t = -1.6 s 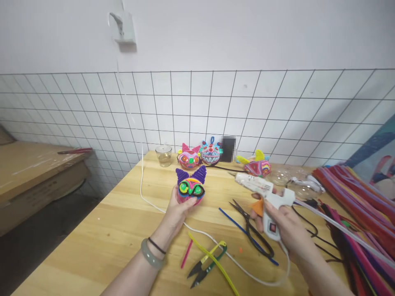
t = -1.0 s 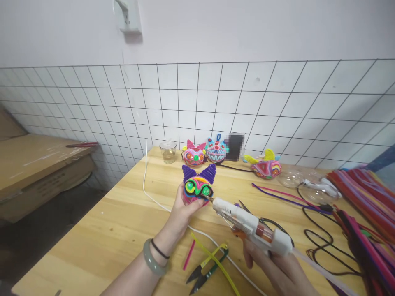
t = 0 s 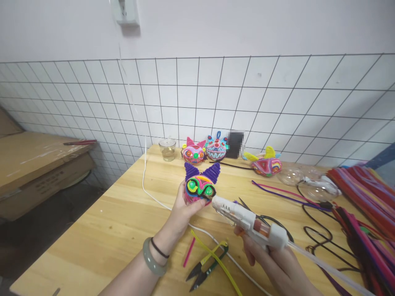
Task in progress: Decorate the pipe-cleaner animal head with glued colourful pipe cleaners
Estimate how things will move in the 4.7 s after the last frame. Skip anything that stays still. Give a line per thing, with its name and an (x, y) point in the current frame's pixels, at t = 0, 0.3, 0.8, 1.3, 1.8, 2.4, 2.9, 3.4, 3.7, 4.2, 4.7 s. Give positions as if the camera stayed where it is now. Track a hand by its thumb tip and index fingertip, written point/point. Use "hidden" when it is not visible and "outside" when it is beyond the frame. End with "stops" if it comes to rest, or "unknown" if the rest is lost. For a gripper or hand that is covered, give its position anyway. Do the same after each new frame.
white hot glue gun: (251, 224) (251, 222) (250, 223) (250, 222) (250, 222) (250, 220) (250, 220) (250, 219) (251, 218) (253, 217) (267, 200)
left hand: (206, 200)/(196, 181) (206, 200)/(196, 181) (206, 199)/(197, 181) (207, 200)/(196, 181) (206, 199)/(197, 181) (206, 199)/(197, 181) (203, 196)/(197, 181) (204, 197)/(198, 182) (203, 197)/(198, 181) (203, 196)/(199, 182) (199, 192)/(194, 181)
right hand: (244, 239)/(239, 241) (245, 238)/(238, 239) (246, 238)/(243, 244) (245, 237)/(242, 247) (245, 235)/(247, 255) (245, 234)/(253, 260) (246, 234)/(252, 258) (246, 232)/(249, 258) (246, 233)/(250, 258) (246, 230)/(252, 255) (262, 205)/(254, 221)

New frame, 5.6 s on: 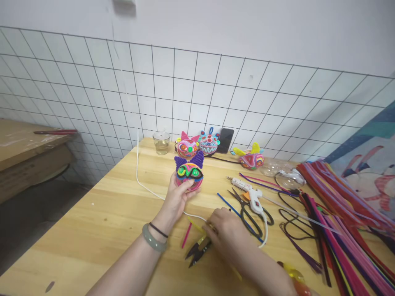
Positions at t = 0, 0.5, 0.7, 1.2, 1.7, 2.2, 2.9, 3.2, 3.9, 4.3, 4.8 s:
pipe-cleaner animal head with purple ears: (189, 173) (197, 176) (203, 181) (208, 185) (210, 186) (213, 191) (214, 193) (214, 193) (212, 195) stops
long yellow pipe cleaner: (213, 242) (227, 212) (230, 207) (223, 197) (223, 195) (225, 196) (224, 196) (223, 196) (239, 207) (242, 207) (239, 206)
left hand: (194, 180)/(186, 171) (202, 186)/(194, 172) (203, 186)/(199, 174) (205, 185)/(203, 175) (208, 188)/(206, 178) (212, 191)/(211, 182) (212, 192)/(213, 186) (214, 193)/(213, 186) (211, 192)/(211, 189) stops
right hand: (210, 222)/(211, 229) (225, 208)/(217, 198) (226, 212)/(215, 196) (223, 212)/(214, 200) (224, 211)/(214, 200) (228, 209)/(218, 203) (227, 209)/(218, 203) (226, 209)/(218, 204) (224, 208)/(221, 210) (224, 205)/(223, 211) (222, 205)/(223, 213)

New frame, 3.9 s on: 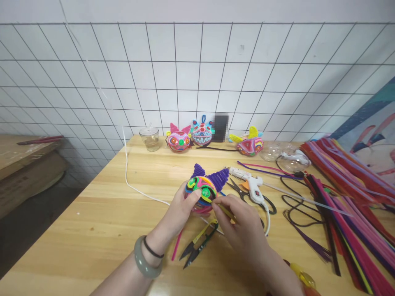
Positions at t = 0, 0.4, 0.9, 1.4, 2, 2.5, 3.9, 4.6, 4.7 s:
long yellow pipe cleaner: (226, 211) (229, 211) (226, 209) (211, 203) (213, 208) (211, 206) stops
left hand: (201, 189)/(203, 184) (203, 191)/(205, 186) (203, 191)/(204, 186) (204, 192)/(204, 186) (212, 201)/(207, 187) (210, 201)/(205, 186) (212, 200)/(204, 185) (205, 192)/(203, 179) (204, 193)/(202, 178)

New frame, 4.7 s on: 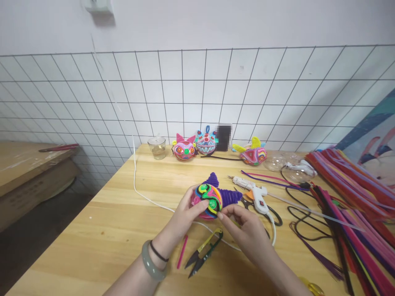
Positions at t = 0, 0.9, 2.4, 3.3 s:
pipe-cleaner animal head with purple ears: (209, 199) (210, 199) (208, 199) (184, 180)
long yellow pipe cleaner: (214, 213) (215, 211) (228, 231) (207, 197)
left hand: (209, 201)/(207, 186) (209, 200)/(208, 185) (207, 200)/(206, 185) (179, 180)/(183, 173)
right hand: (219, 213)/(220, 220) (219, 212)/(220, 220) (223, 210)/(219, 218) (253, 193)/(265, 209)

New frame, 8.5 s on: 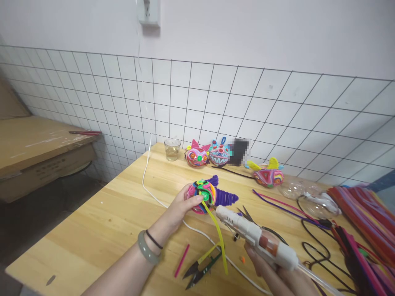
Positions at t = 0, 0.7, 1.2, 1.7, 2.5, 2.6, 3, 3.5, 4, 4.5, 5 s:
pipe-cleaner animal head with purple ears: (204, 196) (204, 195) (200, 190) (193, 186) (205, 197) (205, 199) (211, 204) (211, 207) (214, 211) (214, 214) (214, 214)
white hot glue gun: (256, 236) (266, 231) (274, 228) (255, 214) (258, 216) stops
long yellow pipe cleaner: (217, 227) (217, 227) (215, 221) (214, 210) (208, 204) (208, 205) (213, 206) (213, 212) (218, 218) (218, 220) (231, 215)
left hand: (204, 197)/(206, 186) (204, 196)/(207, 186) (198, 188)/(201, 182) (193, 183)/(194, 177) (205, 193)/(200, 185) (207, 193)/(203, 188) (215, 207)/(212, 195) (218, 214)/(213, 197) (220, 219)/(217, 202) (220, 223)/(218, 205) (221, 225)/(220, 207)

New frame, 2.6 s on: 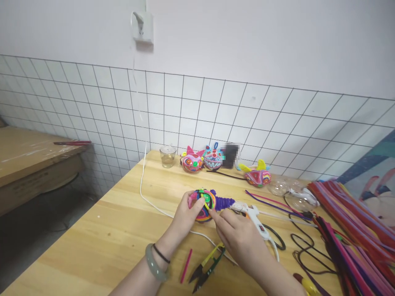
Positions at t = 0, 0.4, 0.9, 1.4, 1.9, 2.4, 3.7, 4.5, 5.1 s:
pipe-cleaner animal head with purple ears: (205, 203) (210, 207) (210, 210) (213, 213) (214, 216) (214, 216) (216, 219) (216, 218) (211, 207)
long yellow pipe cleaner: (208, 208) (212, 209) (213, 214) (218, 219) (218, 221) (229, 215) (228, 224) (231, 216) (223, 197)
left hand: (206, 197)/(202, 193) (215, 209)/(211, 198) (218, 215)/(212, 200) (220, 220)/(216, 205) (221, 224)/(217, 208) (222, 226)/(218, 209) (225, 239)/(219, 209) (225, 233)/(217, 209) (215, 219)/(208, 197)
right hand: (220, 221)/(210, 212) (225, 223)/(215, 215) (223, 222)/(214, 224) (223, 217)/(224, 221) (223, 217)/(224, 221) (224, 220)/(223, 222) (226, 223)/(225, 224) (225, 220)/(223, 221) (270, 227)/(264, 231)

